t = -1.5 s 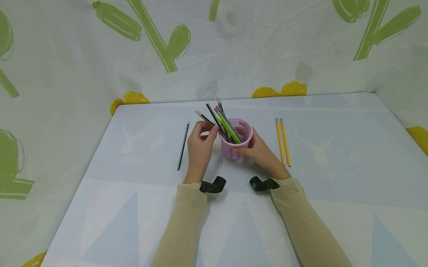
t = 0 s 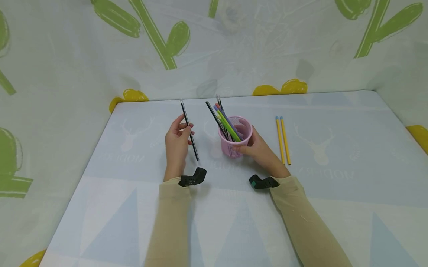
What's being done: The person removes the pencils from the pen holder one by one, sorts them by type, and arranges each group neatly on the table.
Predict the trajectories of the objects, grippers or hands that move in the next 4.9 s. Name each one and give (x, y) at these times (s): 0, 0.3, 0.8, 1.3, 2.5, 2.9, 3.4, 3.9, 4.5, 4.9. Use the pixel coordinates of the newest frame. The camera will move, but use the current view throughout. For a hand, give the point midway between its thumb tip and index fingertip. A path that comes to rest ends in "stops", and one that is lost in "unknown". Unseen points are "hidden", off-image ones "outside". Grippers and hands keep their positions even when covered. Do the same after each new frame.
black striped pencil: (190, 131) (189, 133) (189, 135) (189, 140) (189, 141) (187, 142) stops
left hand: (184, 119) (188, 127) (188, 135) (190, 140) (199, 136) (200, 135) (202, 134) (208, 129) (215, 126) (226, 129)

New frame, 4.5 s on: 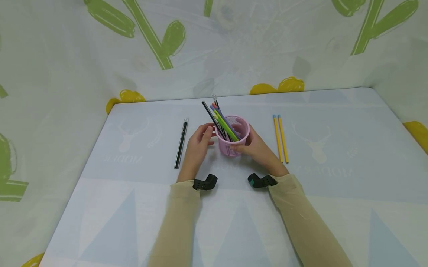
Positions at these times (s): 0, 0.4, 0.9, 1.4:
left hand: (212, 126) (223, 129) (229, 134) (225, 134)

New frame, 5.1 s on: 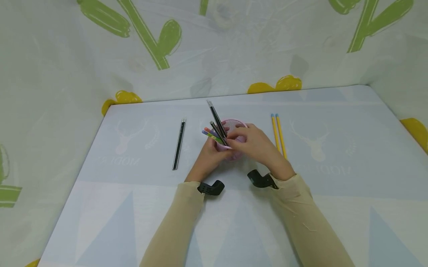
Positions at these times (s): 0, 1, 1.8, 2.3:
purple pencil with pink eraser: (217, 137) (218, 139) (234, 141) (249, 136)
right hand: (226, 142) (227, 142) (227, 143) (235, 129)

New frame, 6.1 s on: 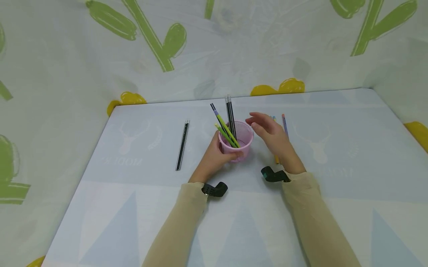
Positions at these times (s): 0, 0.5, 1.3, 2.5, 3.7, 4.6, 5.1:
black striped pencil: (222, 124) (222, 124) (222, 124) (218, 129) (186, 127) (185, 135) (188, 139)
left hand: (234, 139) (233, 139) (230, 137) (220, 130) (181, 120) (182, 127) (189, 134)
right hand: (250, 119) (238, 124) (235, 132) stops

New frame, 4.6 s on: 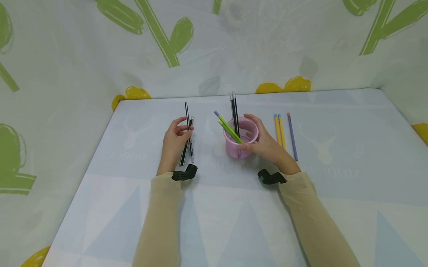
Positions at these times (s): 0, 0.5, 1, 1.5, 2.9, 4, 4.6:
black striped pencil: (189, 132) (193, 136) (191, 136) (189, 139) stops
left hand: (187, 124) (193, 131) (192, 134) (192, 134) (228, 133) (237, 136) (236, 136)
right hand: (241, 129) (241, 129) (241, 129) (241, 129) (240, 129) (244, 122) (233, 132)

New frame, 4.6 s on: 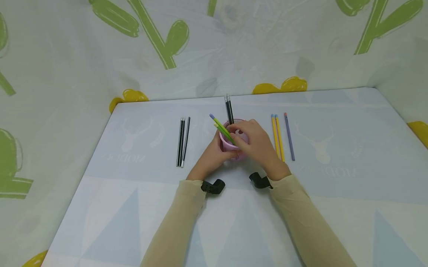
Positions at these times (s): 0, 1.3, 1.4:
lime green pencil with purple eraser: (223, 129) (232, 128) (237, 125)

